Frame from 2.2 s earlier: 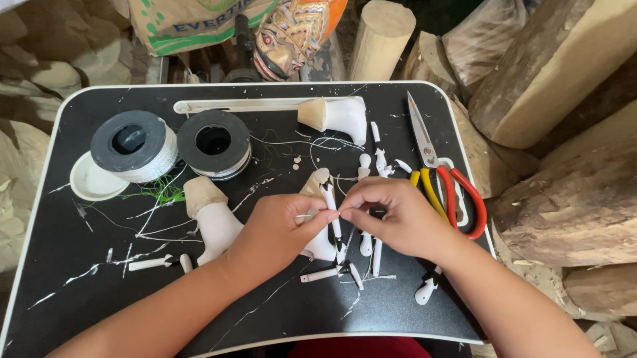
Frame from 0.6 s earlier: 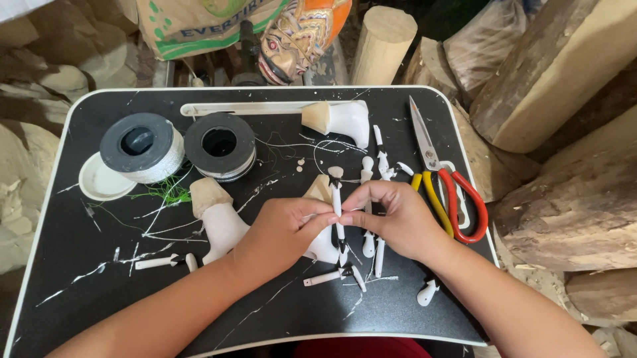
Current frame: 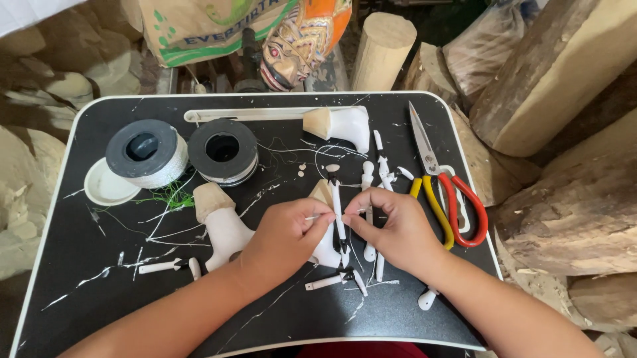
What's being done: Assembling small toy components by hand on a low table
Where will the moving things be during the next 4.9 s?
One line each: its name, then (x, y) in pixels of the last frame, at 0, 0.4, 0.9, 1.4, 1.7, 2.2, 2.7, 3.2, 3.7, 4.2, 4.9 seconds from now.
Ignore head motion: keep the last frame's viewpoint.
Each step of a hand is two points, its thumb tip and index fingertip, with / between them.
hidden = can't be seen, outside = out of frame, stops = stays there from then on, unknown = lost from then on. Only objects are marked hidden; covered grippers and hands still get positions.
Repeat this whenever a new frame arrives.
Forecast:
jointed white puppet arm with black bands: (339, 219) (337, 219) (340, 210) (342, 216) (342, 217) (341, 217) (343, 224) (346, 221) (346, 223) (348, 226) (349, 207)
white wooden puppet torso with attached arm: (323, 227) (321, 231) (324, 239) (324, 239) (324, 239) (324, 239) (324, 239) (324, 239) (324, 239) (324, 239) (336, 255)
left hand: (329, 219)/(331, 217) (333, 216)/(329, 222) (338, 224)/(338, 217) (339, 212)/(342, 209) (340, 211)/(344, 204) (339, 213)/(338, 207) (336, 210)/(326, 193) (325, 218)/(334, 219) (339, 216)/(337, 215) (331, 214)/(334, 224) (345, 224)/(334, 226)
right hand: (346, 220)/(346, 212) (343, 218)/(341, 211) (344, 217)/(338, 209) (348, 219)/(345, 212) (349, 221)/(344, 213) (354, 220)/(344, 217) (341, 219)/(336, 198) (346, 215)/(343, 210) (349, 215)/(342, 217) (345, 218)/(340, 219) (358, 231)/(356, 230)

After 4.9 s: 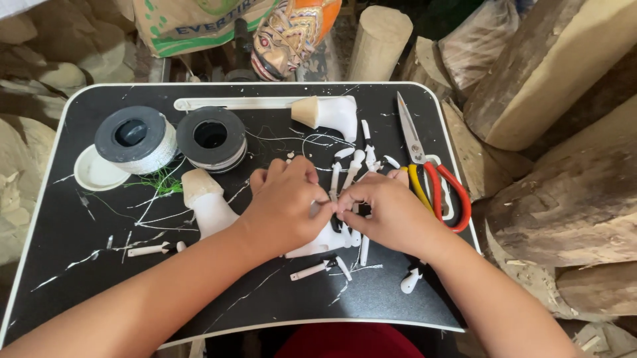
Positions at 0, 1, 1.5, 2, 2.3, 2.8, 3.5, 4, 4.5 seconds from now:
jointed white puppet arm with black bands: (334, 194) (335, 209) (333, 208) (331, 209) (332, 209) (339, 204) (332, 221) stops
white wooden puppet torso with attached arm: (318, 239) (317, 246) (316, 251) (316, 251) (316, 251) (316, 216) (272, 203) stops
left hand: (331, 211)/(321, 213) (323, 203)/(324, 199) (326, 201)/(321, 215) (326, 206)/(324, 214) (325, 205)/(323, 208) (333, 213)/(313, 185) (320, 202)/(316, 195) (325, 206)/(308, 190) (326, 209)/(307, 192)
right hand: (342, 217)/(340, 216) (342, 198)/(339, 192) (346, 199)/(342, 199) (337, 200)/(331, 178) (344, 208)/(336, 178) (347, 198)/(334, 197) (345, 217)/(345, 215) (336, 227)/(339, 214) (337, 225)/(346, 218)

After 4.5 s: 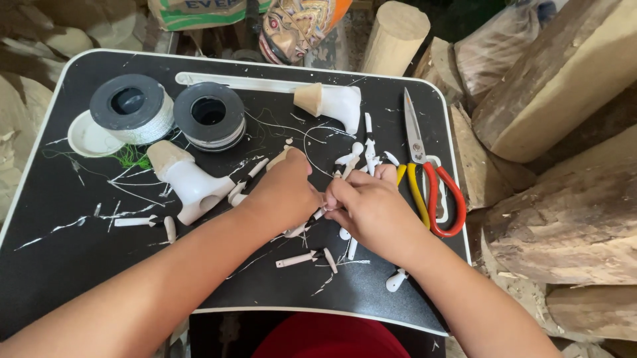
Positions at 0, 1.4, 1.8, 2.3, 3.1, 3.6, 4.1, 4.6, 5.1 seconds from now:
jointed white puppet arm with black bands: (320, 212) (330, 199) (329, 201) stops
left hand: (318, 198)/(301, 179) (315, 199)/(314, 182) (318, 200)/(316, 182) (318, 201)/(315, 184) (316, 200)/(312, 183) (317, 201)/(314, 187) (317, 200)/(312, 185) (312, 200)/(310, 190) (318, 198)/(316, 187)
right hand: (328, 214)/(337, 208) (335, 197)/(329, 198) (332, 203)/(336, 174) (333, 201)/(336, 175) (336, 203)/(336, 178) (330, 198)/(333, 170) (335, 206)/(333, 174) (335, 201)/(337, 176) (331, 199)/(344, 175)

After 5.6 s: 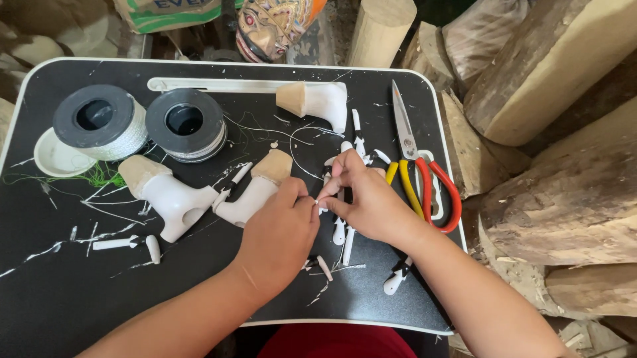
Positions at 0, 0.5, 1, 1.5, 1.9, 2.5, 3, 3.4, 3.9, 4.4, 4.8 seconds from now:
left hand: (312, 206)/(304, 213) (311, 208)/(304, 215) (311, 207)/(305, 214) (314, 210)/(313, 176) (303, 223)/(312, 191) (309, 204)/(311, 186) (316, 209)/(310, 169) (313, 202)/(310, 164) (312, 206)/(309, 169) (306, 207)/(303, 165) (302, 198)/(294, 187)
right hand: (323, 206)/(331, 179) (326, 210)/(330, 183) (325, 212)/(329, 185) (326, 210)/(332, 181) (348, 190)/(322, 196) (314, 213)/(316, 208) (319, 203)/(322, 207) (325, 207)/(325, 212) (321, 202)/(316, 201) (327, 198)/(320, 187) (324, 211)/(316, 200)

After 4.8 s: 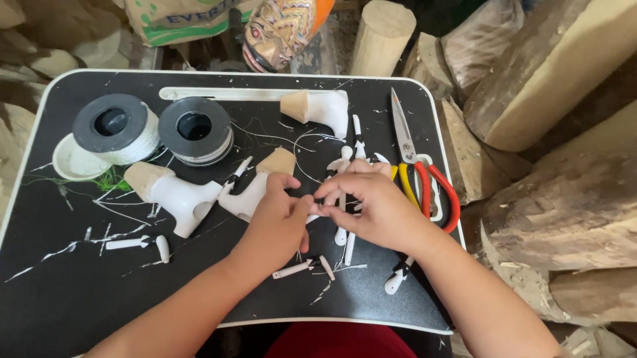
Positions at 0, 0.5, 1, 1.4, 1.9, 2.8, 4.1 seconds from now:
jointed white puppet arm with black bands: (315, 215) (316, 203) (320, 199) (318, 195) (318, 193) (314, 205) (311, 209)
left hand: (304, 200)/(297, 190) (310, 212)/(298, 201) (314, 210)/(299, 199) (313, 214)/(302, 210) (306, 212)/(299, 210) (302, 209)/(299, 206) (302, 205)/(298, 206)
right hand: (326, 211)/(318, 201) (330, 213)/(326, 212) (325, 224)/(320, 211) (322, 212)/(316, 211) (315, 207)/(318, 215) (314, 199)/(317, 200) (315, 204)/(316, 205)

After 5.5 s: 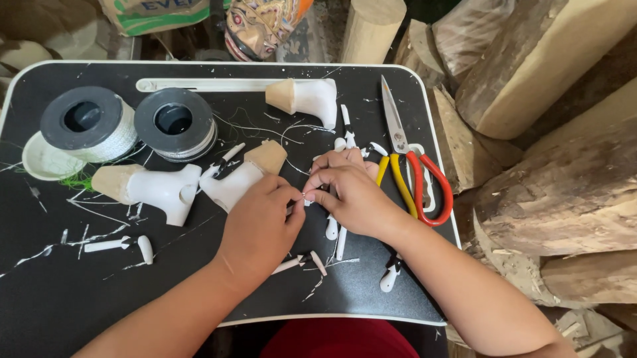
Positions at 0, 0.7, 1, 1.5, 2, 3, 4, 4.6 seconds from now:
jointed white puppet arm with black bands: (308, 201) (298, 205) (298, 209) (295, 212) (291, 215) (308, 198) (301, 194) (303, 184)
left hand: (297, 202)/(296, 201) (287, 202)/(289, 208) (282, 205)/(281, 212) (281, 209)/(276, 218) (284, 191)/(283, 191) (303, 226)/(304, 193) (295, 204)/(302, 172) (296, 198)/(294, 170)
right hand: (305, 198)/(305, 195) (297, 210)/(301, 204) (298, 212)/(299, 207) (298, 211)/(298, 210) (299, 212)/(299, 211) (320, 209)/(321, 208) (315, 210)/(321, 209) (300, 214)/(304, 205)

